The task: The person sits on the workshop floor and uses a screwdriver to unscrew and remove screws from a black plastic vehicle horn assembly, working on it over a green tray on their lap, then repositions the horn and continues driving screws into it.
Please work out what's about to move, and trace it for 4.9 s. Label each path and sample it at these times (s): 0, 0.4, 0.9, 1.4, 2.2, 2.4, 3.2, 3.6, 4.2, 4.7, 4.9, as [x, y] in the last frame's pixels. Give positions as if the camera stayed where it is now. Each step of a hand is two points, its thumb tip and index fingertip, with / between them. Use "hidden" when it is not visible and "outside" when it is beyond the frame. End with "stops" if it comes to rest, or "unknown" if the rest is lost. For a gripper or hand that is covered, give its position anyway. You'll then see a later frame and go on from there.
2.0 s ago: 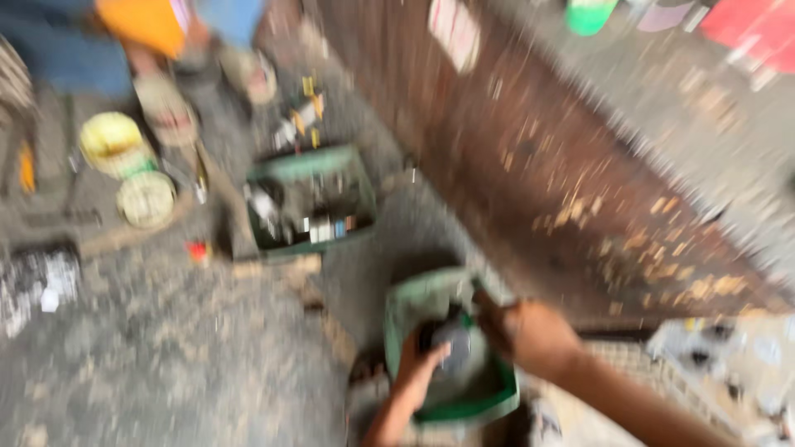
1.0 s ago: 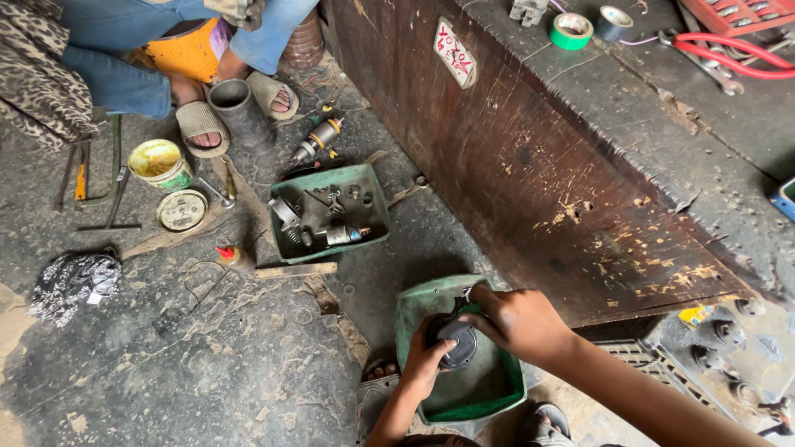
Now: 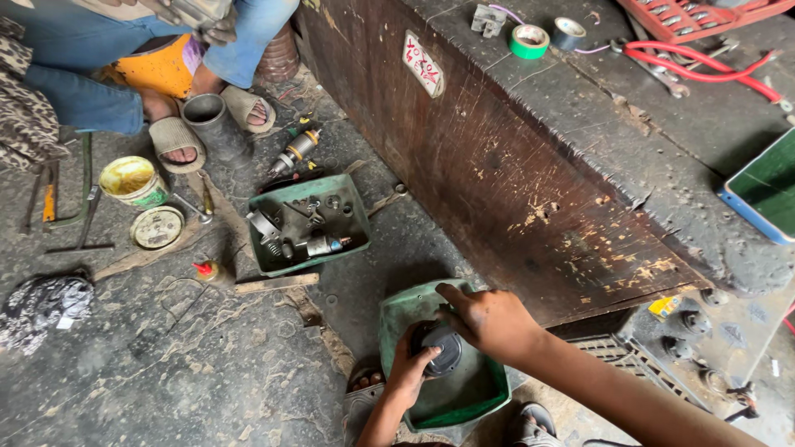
black round horn assembly: [437, 348] [430, 346] [431, 347] [444, 236] [438, 354] [447, 356] [449, 340] [451, 334] [454, 335] [454, 332] [455, 328]
green-handled screwdriver: [448, 310] [442, 310] [442, 307] [497, 194] [451, 296] stops
left hand: [438, 347]/[429, 322] [432, 346]/[424, 322] [431, 344]/[420, 322] [430, 235]/[426, 211] [442, 348]/[428, 319] [453, 349]/[439, 323] [450, 336]/[432, 312] [451, 331]/[429, 313] [453, 333]/[433, 313] stops
right hand: [446, 322]/[441, 289] [440, 324]/[434, 287] [452, 321]/[440, 288] [521, 195]/[528, 160] [422, 293]/[454, 260] [418, 295]/[443, 264] [444, 284]/[454, 265] [446, 282]/[462, 253] [451, 276]/[456, 266] [447, 275]/[465, 276] [456, 273]/[472, 273]

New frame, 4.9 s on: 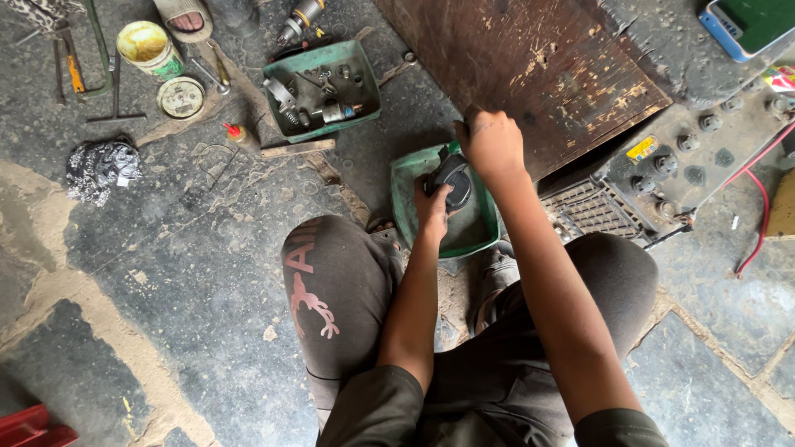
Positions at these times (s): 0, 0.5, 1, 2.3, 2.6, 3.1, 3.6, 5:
right hand: [456, 125]/[470, 125] [448, 127]/[470, 113] [453, 139]/[450, 120] [453, 148]/[464, 131] [460, 143]/[465, 133] [462, 147]/[465, 133] [459, 152]/[454, 127] [459, 132]/[476, 118]

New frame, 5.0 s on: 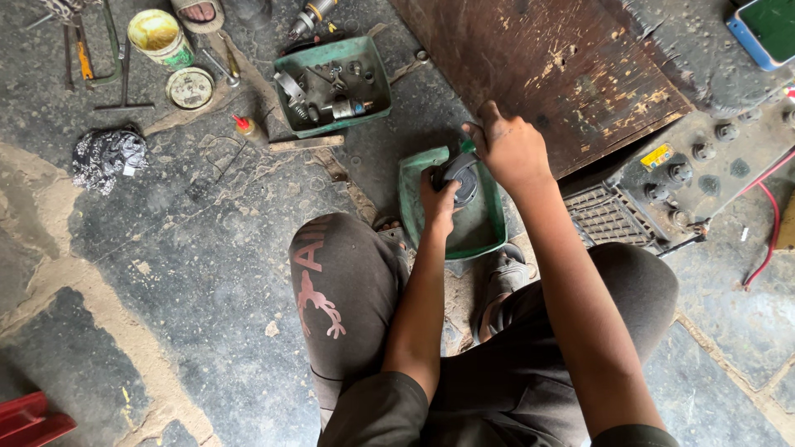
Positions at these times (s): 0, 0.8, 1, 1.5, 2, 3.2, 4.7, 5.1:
right hand: [469, 130]/[487, 116] [473, 147]/[477, 107] [471, 127]/[499, 106] [475, 127]/[490, 118] [478, 135]/[510, 97] [476, 120]/[498, 94] [455, 163]/[459, 157] [454, 156]/[455, 150]

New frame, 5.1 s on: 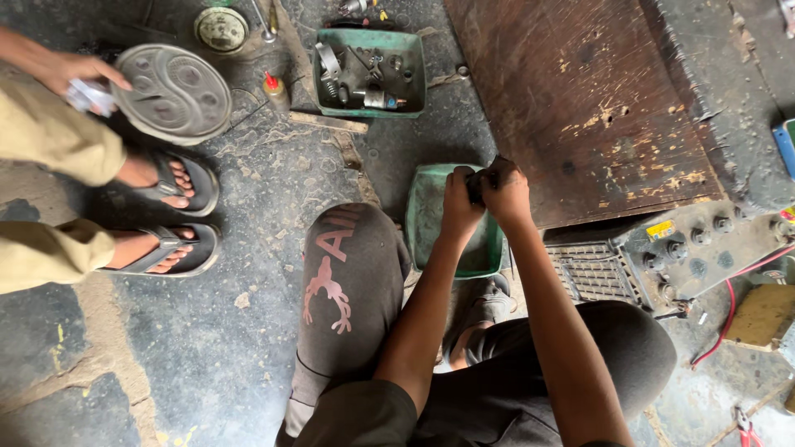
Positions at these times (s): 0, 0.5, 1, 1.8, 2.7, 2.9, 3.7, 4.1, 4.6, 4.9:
black round horn assembly: [478, 185] [486, 181] [483, 187] [479, 186] [487, 182] [485, 185] [483, 184] [472, 197] [456, 227] [458, 232]
left hand: [482, 190]/[472, 174] [490, 188]/[474, 166] [490, 185]/[475, 173] [484, 191]/[475, 172] [478, 194]/[484, 165] [476, 201]/[481, 169] [477, 202]/[475, 171] [467, 208]/[468, 186] [463, 228]/[433, 195] [458, 235]/[444, 198]
right hand: [483, 173]/[486, 169] [491, 171]/[496, 167] [488, 173]/[496, 169] [484, 174]/[488, 171] [492, 177]/[495, 173] [486, 176]/[493, 174] [486, 183]/[491, 178] [471, 193]/[482, 191] [454, 215]/[461, 213] [458, 220]/[463, 218]

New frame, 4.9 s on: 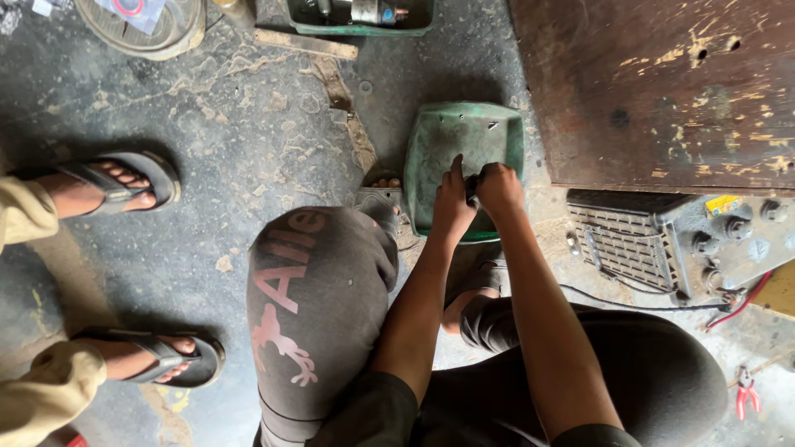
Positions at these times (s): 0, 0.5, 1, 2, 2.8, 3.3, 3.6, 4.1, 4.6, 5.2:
black round horn assembly: [472, 190] [473, 187] [468, 186] [467, 161] [467, 161] [468, 152] [466, 151] [468, 158] [471, 149] [473, 136]
left hand: [472, 193]/[457, 148] [468, 198]/[460, 149] [463, 202]/[458, 158] [457, 180]/[455, 146] [455, 175]/[455, 143] [458, 170]/[451, 137] [453, 168]/[453, 137] [458, 171]/[458, 143] [460, 167]/[458, 134] [464, 154]/[460, 122]
right hand: [473, 175]/[480, 171] [470, 176]/[477, 175] [466, 176]/[474, 174] [465, 155]/[470, 151] [467, 155]/[471, 151] [466, 146]/[470, 141] [466, 147]/[473, 146] [469, 148]/[473, 147] [471, 142]/[475, 138] [472, 129]/[479, 126]

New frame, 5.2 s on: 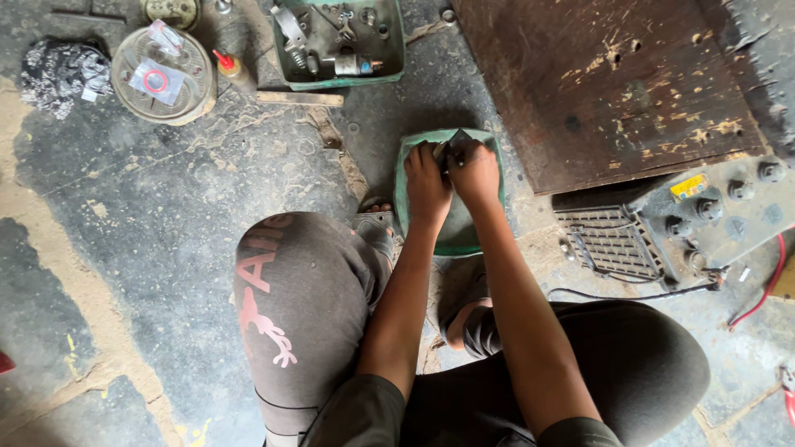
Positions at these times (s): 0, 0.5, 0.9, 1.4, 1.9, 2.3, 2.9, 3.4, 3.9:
black round horn assembly: [448, 155] [449, 169] [450, 160] [452, 170] [451, 171] [446, 173] [441, 163] stops
left hand: [444, 173]/[434, 144] [445, 179]/[433, 153] [441, 181]/[433, 152] [445, 187]/[439, 157] [447, 175]/[437, 155] [441, 184]/[432, 160] [433, 181]/[426, 152] [438, 179]/[428, 150] [468, 166]/[442, 153]
right hand: [447, 150]/[453, 147] [450, 162]/[457, 159] [457, 165]/[463, 160] [450, 167]/[456, 161] [449, 161]/[455, 157] [446, 164]/[450, 163] [439, 159]/[440, 151] [447, 157]/[449, 151] [458, 148]/[458, 147]

